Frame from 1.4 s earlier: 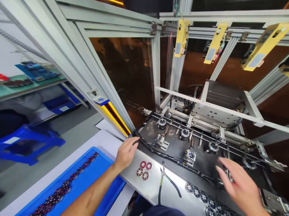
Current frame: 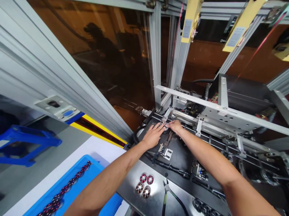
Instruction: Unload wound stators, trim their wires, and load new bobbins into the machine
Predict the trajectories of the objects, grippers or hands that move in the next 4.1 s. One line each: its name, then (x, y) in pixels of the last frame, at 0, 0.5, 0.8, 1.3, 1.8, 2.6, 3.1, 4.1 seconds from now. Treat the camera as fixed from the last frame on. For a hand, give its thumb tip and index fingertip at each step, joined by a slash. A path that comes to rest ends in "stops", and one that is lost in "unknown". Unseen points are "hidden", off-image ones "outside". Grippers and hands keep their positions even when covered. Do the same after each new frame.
left hand: (158, 137)/(166, 128) (160, 139)/(166, 129) (179, 147)/(178, 138) (189, 155)/(195, 143) (186, 155)/(196, 144) (221, 175)/(232, 161) (220, 175)/(232, 164) (258, 192)/(276, 185)
right hand: (164, 122)/(166, 121) (200, 147)/(201, 144) (192, 147)/(192, 143) (193, 134)/(195, 133) (192, 134)/(193, 134) (229, 159)/(228, 154) (227, 149)/(228, 148) (274, 181)/(274, 179)

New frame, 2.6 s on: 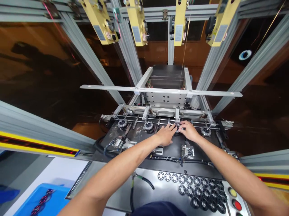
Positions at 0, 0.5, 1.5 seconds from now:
left hand: (171, 143)/(178, 129) (170, 143)/(179, 131) (198, 144)/(208, 133)
right hand: (178, 128)/(178, 125) (179, 122)/(181, 121) (208, 131)/(209, 130)

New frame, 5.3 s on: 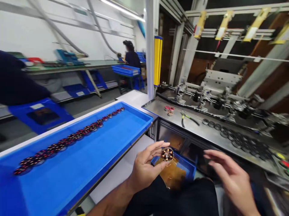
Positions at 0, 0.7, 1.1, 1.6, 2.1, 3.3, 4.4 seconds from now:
copper-wound stator: (167, 154) (186, 168) (187, 164) (190, 164) (189, 162) (196, 171) (198, 177)
left hand: (166, 162)/(162, 142) (184, 177)/(183, 151) (186, 176)/(185, 147) (187, 174)/(187, 147) (190, 171)/(186, 145) (195, 178)/(200, 162) (199, 184)/(204, 169)
right hand: (207, 168)/(203, 160) (211, 170)/(208, 176) (209, 163)/(210, 175) (203, 170)/(200, 176) (193, 195)/(192, 200) (200, 179)/(203, 180) (206, 170)/(205, 176)

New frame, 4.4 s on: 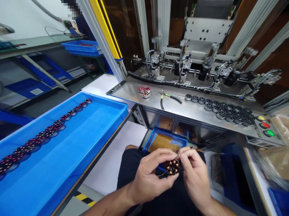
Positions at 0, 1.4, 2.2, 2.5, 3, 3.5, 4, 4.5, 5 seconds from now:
copper-wound stator: (173, 167) (170, 167) (175, 171) (176, 168) (178, 168) (179, 162) (182, 164) (186, 163) (181, 165)
left hand: (175, 173)/(177, 159) (172, 178)/(176, 158) (179, 188)/(183, 165) (184, 186)/(183, 160) (187, 179)/(180, 160) (176, 172)/(181, 158) (167, 184)/(168, 163) (181, 174)/(181, 161) (182, 177)/(181, 160)
right hand: (183, 156)/(182, 162) (184, 171)/(181, 176) (181, 185)/(179, 180) (188, 176)/(185, 180) (189, 169)/(187, 172) (190, 165)/(187, 170) (193, 163)/(190, 171) (199, 169)/(195, 173) (190, 158)/(189, 168)

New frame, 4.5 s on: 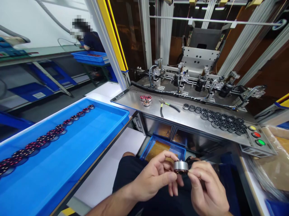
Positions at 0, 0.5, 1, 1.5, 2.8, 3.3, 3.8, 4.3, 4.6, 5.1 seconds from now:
copper-wound stator: (181, 167) (177, 169) (180, 173) (180, 173) (177, 172) (176, 174) (177, 187) (178, 171) (181, 173) (178, 176)
left hand: (176, 176)/(177, 165) (178, 180)/(177, 163) (179, 176)/(180, 171) (180, 179)/(179, 170) (175, 182)/(173, 167) (170, 181)/(173, 172) (170, 175)/(179, 172) (163, 169)/(169, 157) (175, 171)/(185, 179) (174, 161)/(189, 185)
right hand: (193, 172)/(189, 175) (186, 163)/(184, 172) (190, 182)/(190, 177) (189, 179)/(187, 175) (184, 169)/(182, 178) (183, 169)/(182, 178) (190, 182)/(183, 182) (192, 172)/(186, 175) (194, 180)/(187, 179) (193, 175)/(185, 177)

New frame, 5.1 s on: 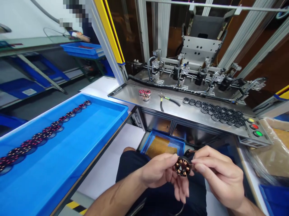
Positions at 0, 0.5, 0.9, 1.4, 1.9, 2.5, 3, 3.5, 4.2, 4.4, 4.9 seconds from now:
copper-wound stator: (182, 167) (182, 156) (177, 152) (183, 157) (183, 160) (177, 159) (180, 162) (175, 162) (156, 158) (142, 147) (137, 146)
left hand: (177, 153)/(192, 175) (184, 168)/(173, 143) (176, 163)/(169, 137) (177, 163)/(174, 142) (188, 175)/(187, 151) (182, 171)/(181, 150) (183, 174)/(184, 155) (173, 166)/(184, 156) (157, 168)/(159, 154) (145, 153)/(145, 140) (135, 146)/(139, 138)
right hand: (197, 164)/(190, 166) (192, 159)/(188, 159) (184, 164)/(185, 177) (191, 162)/(177, 155) (188, 167)/(190, 156) (187, 162)/(189, 169) (190, 164)/(196, 175) (187, 177)/(187, 166) (168, 158)/(169, 166) (165, 113)/(169, 115) (165, 98)/(166, 99)

